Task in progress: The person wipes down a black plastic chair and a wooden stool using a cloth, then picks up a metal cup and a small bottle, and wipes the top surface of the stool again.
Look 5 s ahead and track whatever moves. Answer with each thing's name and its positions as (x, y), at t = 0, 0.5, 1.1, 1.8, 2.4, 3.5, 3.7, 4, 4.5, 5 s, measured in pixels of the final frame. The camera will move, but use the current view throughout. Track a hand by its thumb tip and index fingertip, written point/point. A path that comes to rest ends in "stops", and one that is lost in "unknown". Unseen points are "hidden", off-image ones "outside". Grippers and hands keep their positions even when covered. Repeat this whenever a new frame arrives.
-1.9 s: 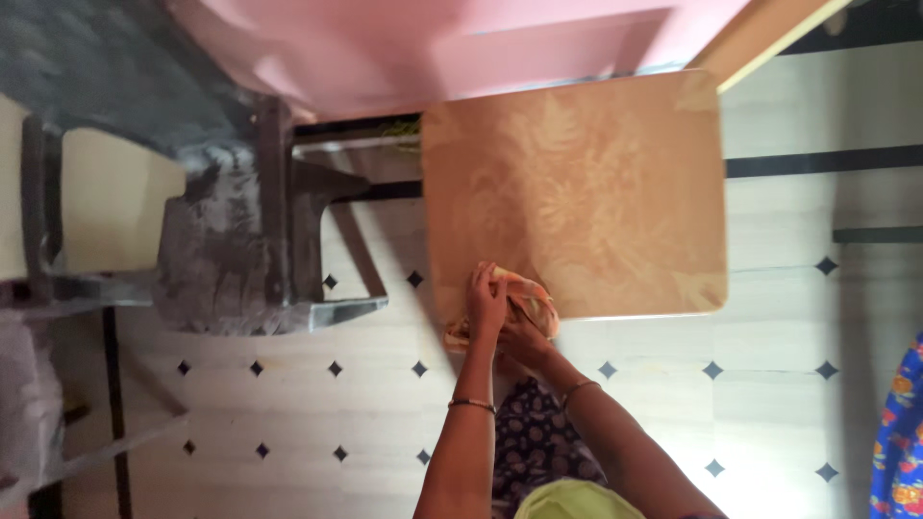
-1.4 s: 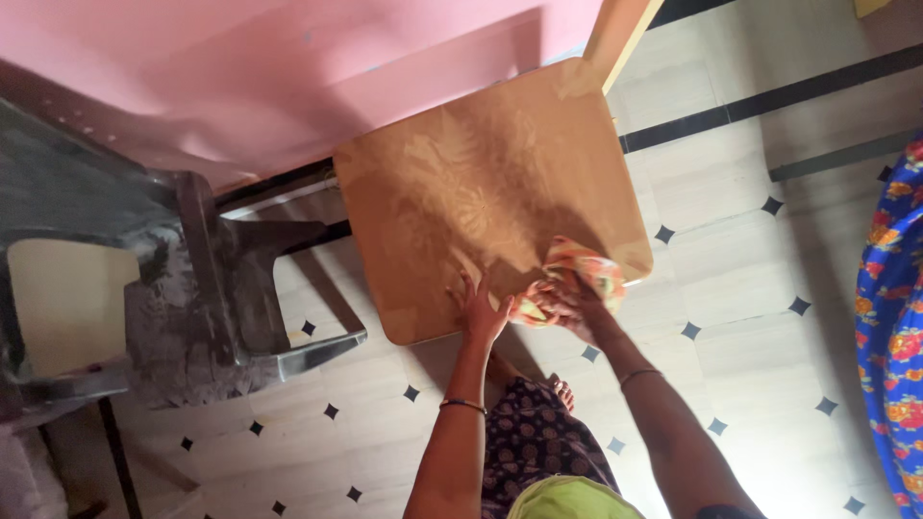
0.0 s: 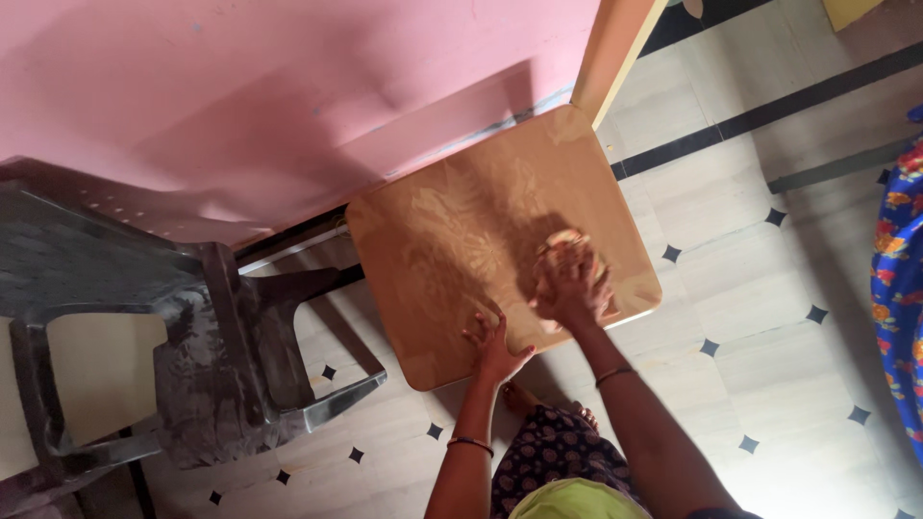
orange patterned cloth: (570, 271) (622, 269) (597, 195) (552, 130) (419, 206) (607, 189) (614, 212) (613, 248) (490, 342) (629, 297)
left hand: (535, 350)/(499, 312) (525, 340)/(497, 308) (511, 254)/(444, 256) (520, 246)/(443, 253) (516, 244)/(442, 256) (520, 256)/(443, 258) (520, 251)/(443, 257) (511, 241)/(444, 252) (468, 268)/(444, 263) (477, 375)/(417, 338)
right hand: (536, 304)/(545, 257) (590, 275)/(614, 241) (564, 211)/(581, 169) (520, 140)/(531, 101) (415, 238)/(392, 208) (583, 189)/(608, 154) (591, 213)/(620, 179) (577, 254)/(609, 221) (458, 365)/(456, 332) (594, 300)/(629, 273)

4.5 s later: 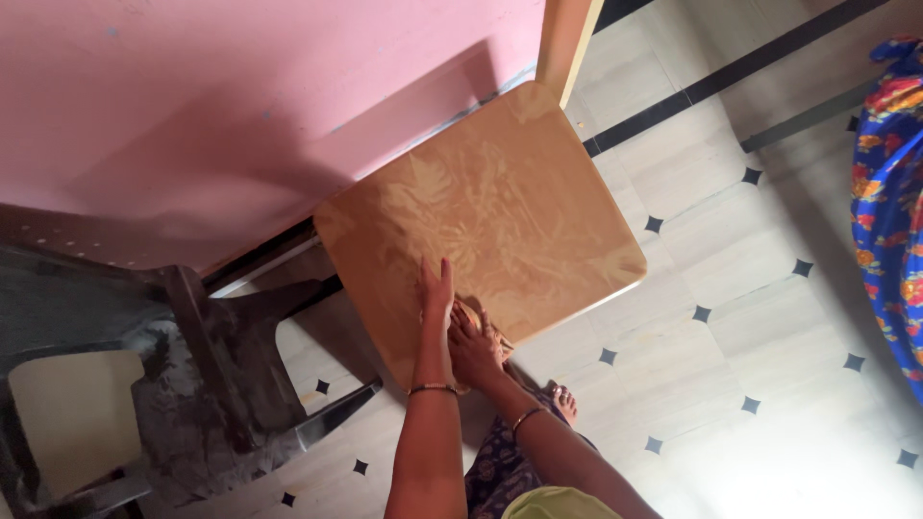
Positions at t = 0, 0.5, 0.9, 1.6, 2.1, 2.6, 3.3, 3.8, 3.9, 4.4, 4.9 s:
orange patterned cloth: (479, 332) (614, 269) (619, 269) (453, 331) (397, 320) (414, 281) (481, 243) (437, 199) (405, 212) (380, 223) (495, 130)
left hand: (447, 257)/(422, 256) (468, 367)/(402, 335) (469, 372)/(407, 337) (443, 372)/(399, 346) (390, 360)/(355, 340) (422, 335)/(376, 320) (442, 294)/(368, 304) (446, 300)/(368, 307) stops
right hand: (448, 358)/(442, 325) (579, 276)/(612, 244) (581, 276)/(618, 245) (424, 355)/(433, 316) (385, 352)/(370, 313) (397, 303)/(386, 267) (453, 257)/(462, 220) (410, 211)/(415, 177) (376, 223)/(377, 189) (363, 251)/(348, 212) (467, 146)/(481, 107)

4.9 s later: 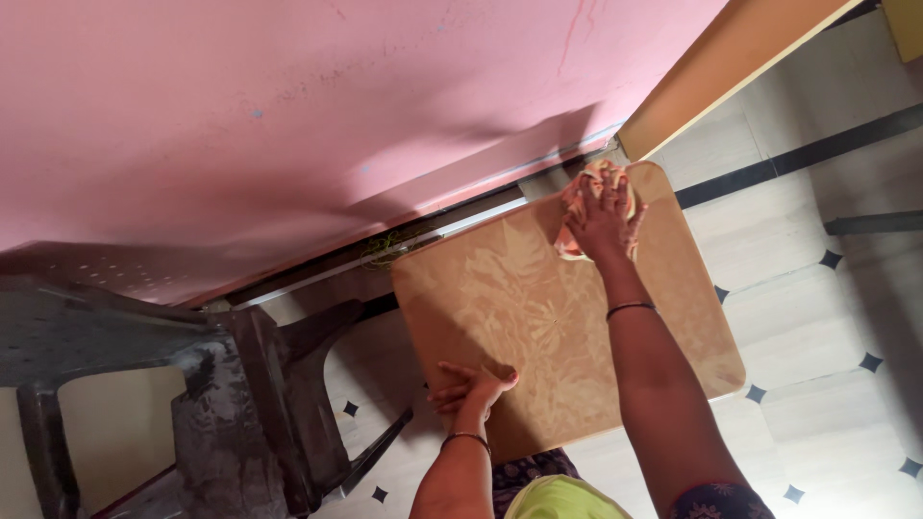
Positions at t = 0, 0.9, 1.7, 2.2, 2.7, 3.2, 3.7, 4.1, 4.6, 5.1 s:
orange patterned cloth: (597, 206) (649, 308) (625, 294) (718, 372) (627, 408) (503, 455) (575, 435) (690, 388) (704, 372) (698, 370)
left hand: (518, 372)/(437, 368) (518, 368)/(434, 367) (518, 373)/(442, 366) (516, 366)/(448, 369) (512, 368)/(433, 374) (512, 363)/(432, 372) (510, 359)/(429, 357) (506, 361)/(437, 364) (503, 377)/(436, 374) (654, 309)/(632, 285)
right hand: (564, 218)/(585, 179) (622, 300)/(658, 281) (590, 294)/(628, 265) (700, 345)/(754, 358) (599, 390)/(662, 406) (469, 452)/(521, 445) (551, 419)/(608, 419) (656, 370)/(729, 372) (675, 359)/(729, 349) (675, 359)/(719, 347)

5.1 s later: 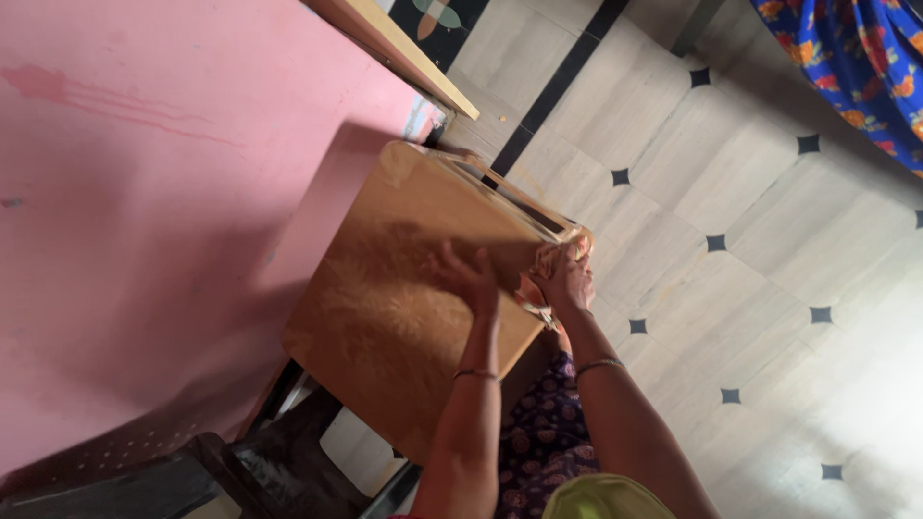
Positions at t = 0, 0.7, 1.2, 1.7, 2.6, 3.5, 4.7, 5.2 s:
orange patterned cloth: (555, 274) (563, 264) (515, 227) (468, 196) (442, 178) (555, 233) (501, 219) (468, 192)
left hand: (480, 248)/(443, 242) (473, 204)/(439, 206) (478, 207)/(442, 207) (495, 206)/(437, 206) (465, 199)/(441, 205) (469, 201)/(438, 202) (477, 208)/(436, 203) (472, 210)/(441, 210)
right hand: (527, 278)/(566, 242) (538, 265)/(543, 227) (496, 225)/(500, 173) (447, 202)/(439, 158) (415, 148)/(418, 156) (519, 209)/(517, 217) (493, 214)/(486, 184) (447, 200)/(433, 151)

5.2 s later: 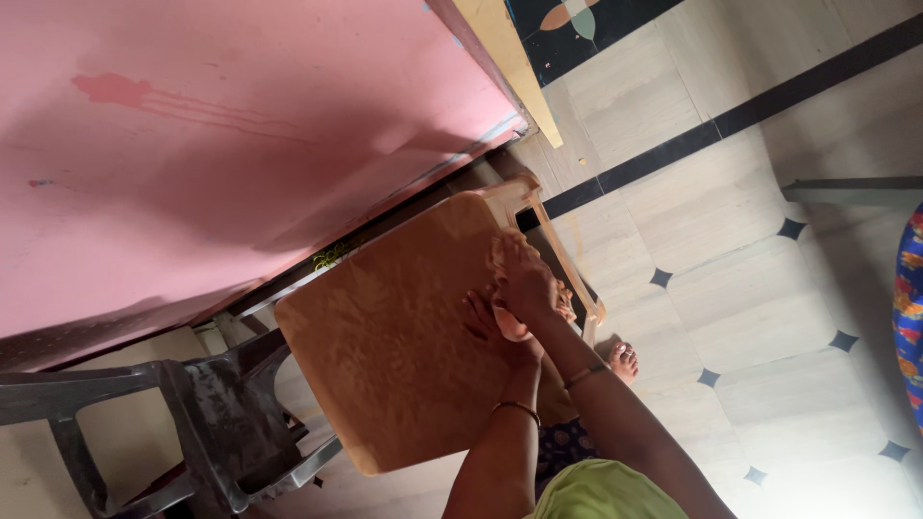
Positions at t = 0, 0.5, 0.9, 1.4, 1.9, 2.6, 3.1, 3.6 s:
orange patterned cloth: (522, 288) (490, 251) (510, 275) (550, 327) (562, 393) (522, 273) (506, 280) (506, 281)
brown square-topped stool: (423, 329) (423, 329) (423, 329) (423, 329) (427, 372) (430, 396) (418, 395) (404, 407)
left hand: (517, 300)/(487, 288) (516, 304)/(484, 290) (526, 308)/(481, 290) (517, 300)/(488, 285) (529, 359)/(503, 340) (498, 322)/(466, 307) (493, 322)/(466, 308) (475, 326)/(441, 308)
right hand: (498, 282)/(507, 230) (468, 243)/(481, 175) (491, 257)/(513, 219) (537, 297)/(541, 275) (557, 347)/(563, 334) (526, 250)/(550, 244) (482, 288)/(496, 262) (485, 283)/(490, 254)

